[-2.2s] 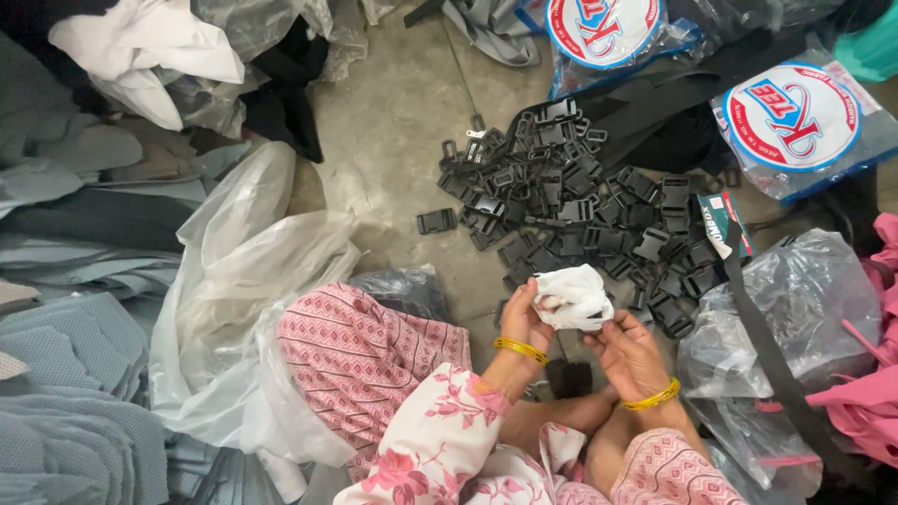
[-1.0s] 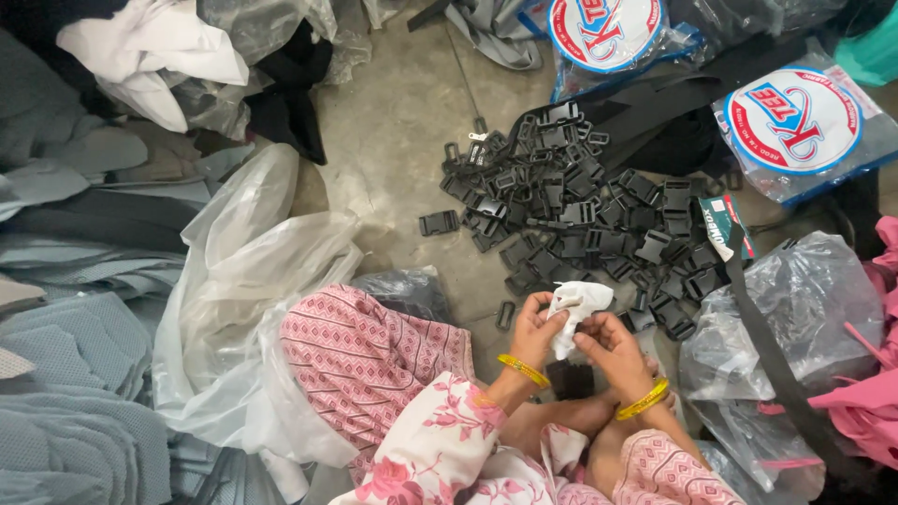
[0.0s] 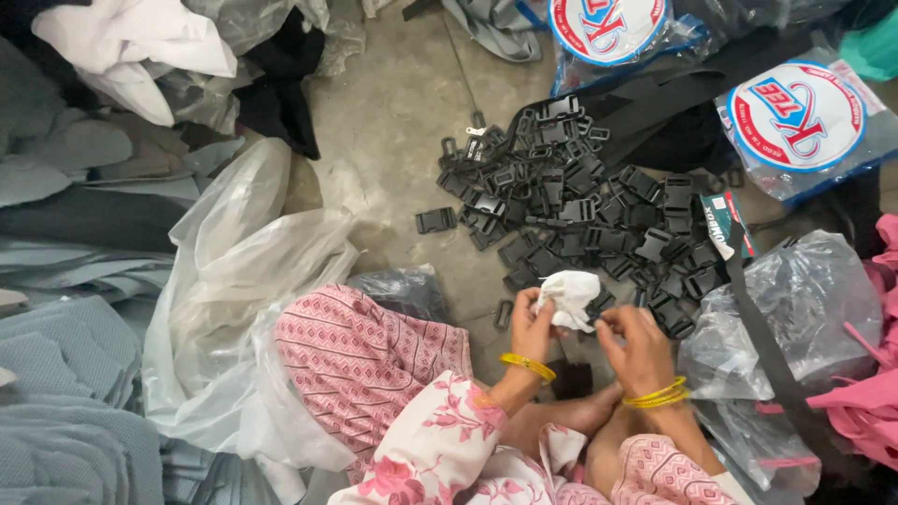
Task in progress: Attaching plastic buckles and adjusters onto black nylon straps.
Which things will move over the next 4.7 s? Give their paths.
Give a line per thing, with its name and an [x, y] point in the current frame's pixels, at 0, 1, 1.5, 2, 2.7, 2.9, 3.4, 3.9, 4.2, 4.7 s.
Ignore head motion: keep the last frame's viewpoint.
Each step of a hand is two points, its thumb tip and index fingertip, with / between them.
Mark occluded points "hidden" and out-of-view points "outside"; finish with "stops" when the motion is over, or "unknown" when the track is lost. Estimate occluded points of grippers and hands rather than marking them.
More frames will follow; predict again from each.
small crumpled white bag: [570, 299] [567, 309] [564, 311] [564, 327] [570, 330] [591, 342] [620, 329] [630, 296] [636, 287] [728, 80]
left hand: [554, 303]/[553, 295] [553, 305]/[559, 299] [542, 303]/[547, 297] [542, 309]/[545, 305] [557, 310]/[558, 304] [553, 336]/[555, 313] [509, 304]/[509, 292] [509, 301]/[511, 293] stops
right hand: [605, 322]/[613, 315] [599, 324]/[605, 303] [607, 320]/[614, 315] [661, 307]/[673, 297] [577, 358]/[581, 309] [595, 342]/[585, 323] [617, 332]/[616, 319] [625, 311]/[606, 296] [628, 311]/[606, 299] [749, 318]/[735, 314]

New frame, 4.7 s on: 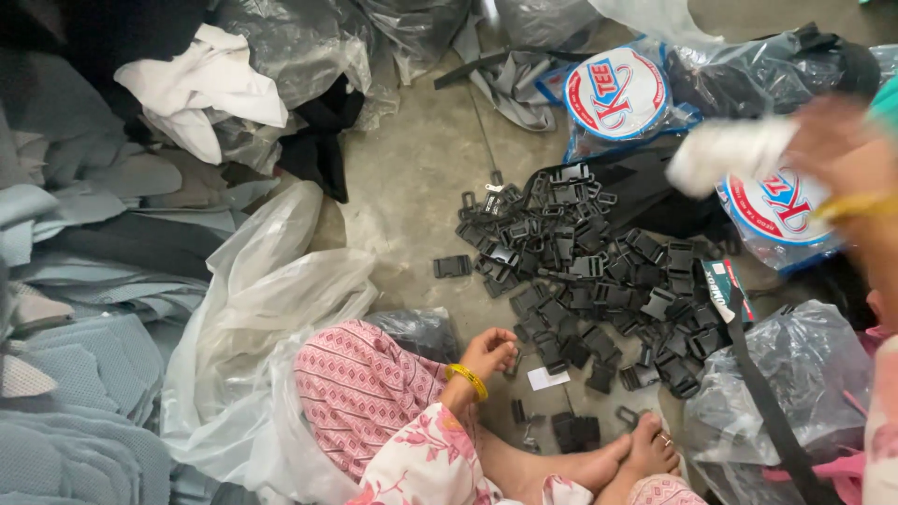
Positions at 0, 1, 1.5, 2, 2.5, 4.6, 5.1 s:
small crumpled white bag: [727, 151] hidden hidden hidden hidden outside hidden
small white paper label: [547, 377] [547, 377] [551, 366] [578, 368] [574, 360] hidden hidden
left hand: [512, 341]/[514, 337] [530, 412]/[526, 402] [522, 371]/[518, 344] [530, 358]/[528, 336] [549, 356]/[548, 342] [558, 371]/[558, 371] [555, 365]/[559, 364]
right hand: [754, 374]/[739, 369] [580, 422]/[564, 403] [571, 382]/[563, 360] [582, 360]/[580, 352] [591, 363]/[586, 362] unknown

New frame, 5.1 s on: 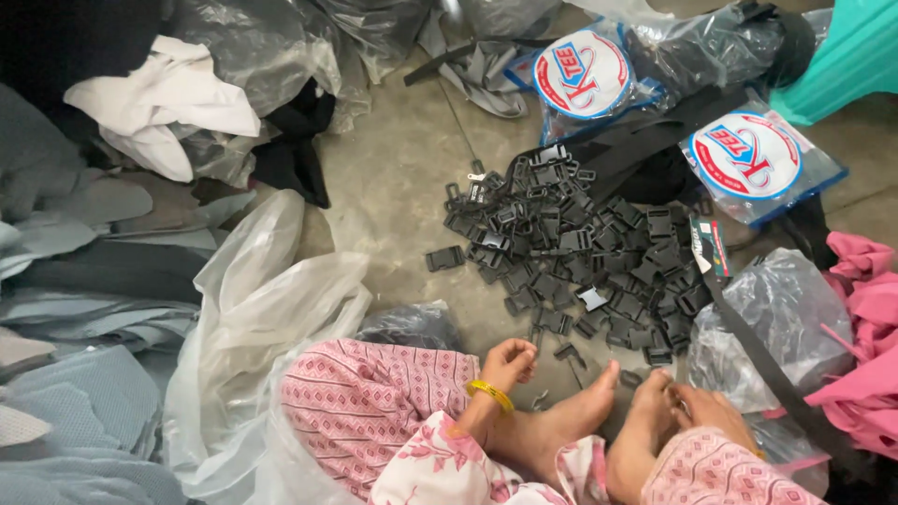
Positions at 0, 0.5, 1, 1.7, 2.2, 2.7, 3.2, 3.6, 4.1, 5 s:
green and white card tag: [709, 247] [701, 233] [744, 260] [718, 392] [645, 384] stops
pile of black plastic buckles: [572, 250] [572, 250] [572, 250] [568, 248] [543, 243] [570, 229] [570, 231] [588, 222] [610, 223] [608, 219]
left hand: [533, 354]/[536, 353] [523, 353]/[524, 352] [576, 326]/[581, 316] [586, 309]/[601, 293] [552, 367]/[571, 359] [503, 252]/[514, 234] [506, 255]/[483, 236] [438, 229]/[426, 214] [549, 215]/[539, 198] [526, 298]/[523, 264]
right hand: [676, 413]/[677, 391] [685, 266]/[707, 239] [771, 266]/[775, 264] [735, 414]/[734, 407] [653, 379]/[662, 374] [616, 300]/[613, 284] [530, 331]/[516, 312] [544, 323]/[530, 307] [560, 295]/[554, 282] [563, 281]/[561, 252]

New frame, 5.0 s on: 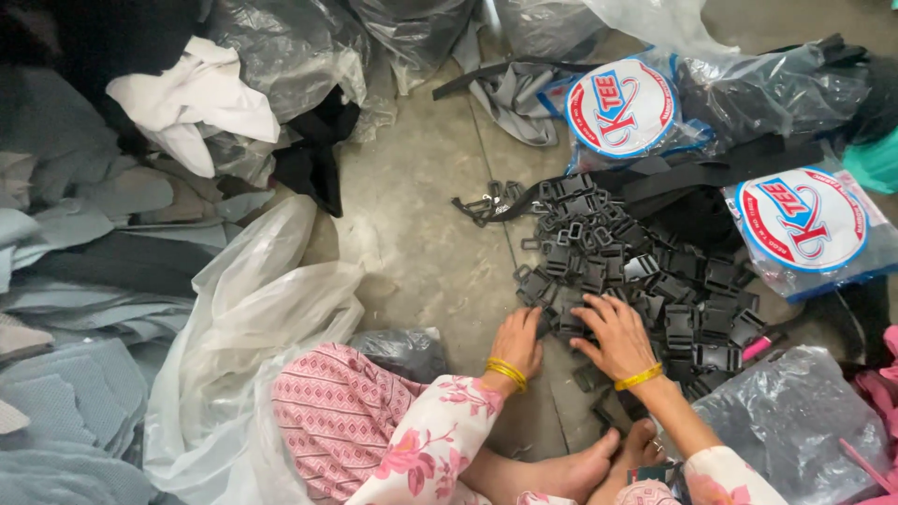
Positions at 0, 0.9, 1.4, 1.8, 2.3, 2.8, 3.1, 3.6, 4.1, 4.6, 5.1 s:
pile of black plastic buckles: [638, 283] [610, 279] stops
black side-release buckle: [540, 323] [519, 298] [514, 334] [512, 331] [543, 336] [535, 337] [529, 328] [538, 339] stops
short black nylon strap: hidden hidden [689, 250] [625, 280] [570, 365] [569, 337] [562, 343] [576, 375] [571, 394] [565, 404] [573, 385]
left hand: [537, 343]/[538, 307] [510, 298]/[502, 279] [508, 344]/[504, 311] [502, 341]/[511, 323] [526, 326]/[525, 319] [518, 321]/[524, 312] [525, 329]/[524, 307] [529, 334]/[533, 323] [538, 344]/[538, 332] [546, 351]/[542, 334] [546, 349]/[544, 335]
right hand: [579, 336]/[581, 304] [674, 258]/[685, 245] [678, 264]/[688, 247] [645, 311]/[651, 299] [576, 346]/[584, 323] [585, 328]/[583, 327] [578, 331]/[575, 328] [565, 349]/[562, 341] [562, 363]/[561, 351] [552, 369]/[550, 361] [571, 357]/[580, 350]

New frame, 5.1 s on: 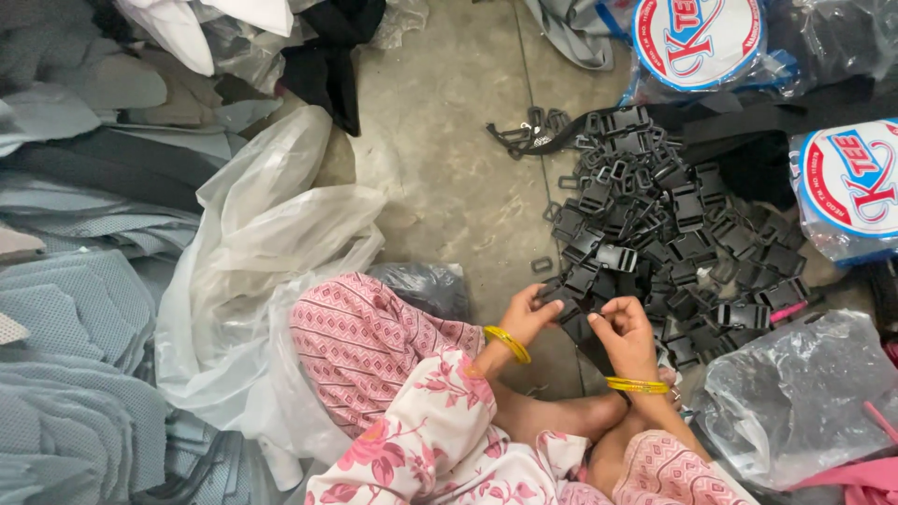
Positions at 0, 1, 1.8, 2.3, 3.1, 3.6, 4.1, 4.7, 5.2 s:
black side-release buckle: [560, 302] [564, 321] [442, 192] [432, 167] stops
short black nylon strap: [595, 349] [646, 376] [477, 246] stops
black side-release buckle: hidden hidden hidden hidden hidden [553, 331] [579, 308] [577, 314] [573, 315]
short black nylon strap: hidden hidden hidden hidden [777, 233] [692, 298] [616, 347] [593, 357] [580, 365]
bunch of black nylon straps: [737, 126] [737, 126] [737, 126] [756, 134] [761, 189] [747, 201] stops
left hand: [562, 307]/[561, 292] [556, 319]/[555, 293] [434, 194]/[439, 182] [506, 255]/[513, 234] [552, 325]/[563, 310] [546, 332]/[549, 325] [571, 306]/[564, 295] [575, 313]/[567, 303] [575, 321]/[566, 308]
right hand: [590, 318]/[600, 312] [558, 340]/[573, 306] [557, 344]/[550, 318] [715, 157]/[728, 134] [754, 252]/[762, 253] [685, 295]/[683, 289] [618, 326]/[617, 315] [600, 339]/[593, 326] [589, 346]/[586, 335]

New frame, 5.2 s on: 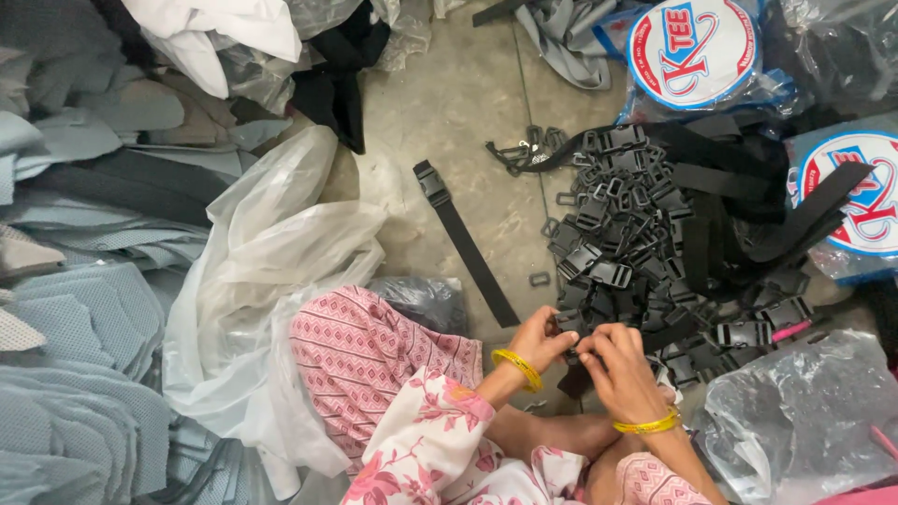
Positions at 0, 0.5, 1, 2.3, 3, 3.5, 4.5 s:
black side-release buckle: [571, 328] [571, 326] [582, 334] [503, 282] [444, 208] [437, 202] [432, 200]
short black nylon strap: [578, 379] [587, 364] [591, 370] [533, 348] [488, 294] [481, 289] [469, 275]
left hand: [574, 334]/[565, 321] [570, 330]/[565, 317] [566, 348]/[578, 326] [470, 232]/[470, 221] [470, 233]/[439, 194] [443, 225]/[434, 192] [571, 307]/[557, 271]
right hand: [586, 359]/[583, 349] [597, 346]/[609, 342] [591, 347]/[604, 349] [546, 370]/[556, 318] [501, 315]/[494, 287] [500, 318]/[492, 294] [696, 278]/[714, 262]

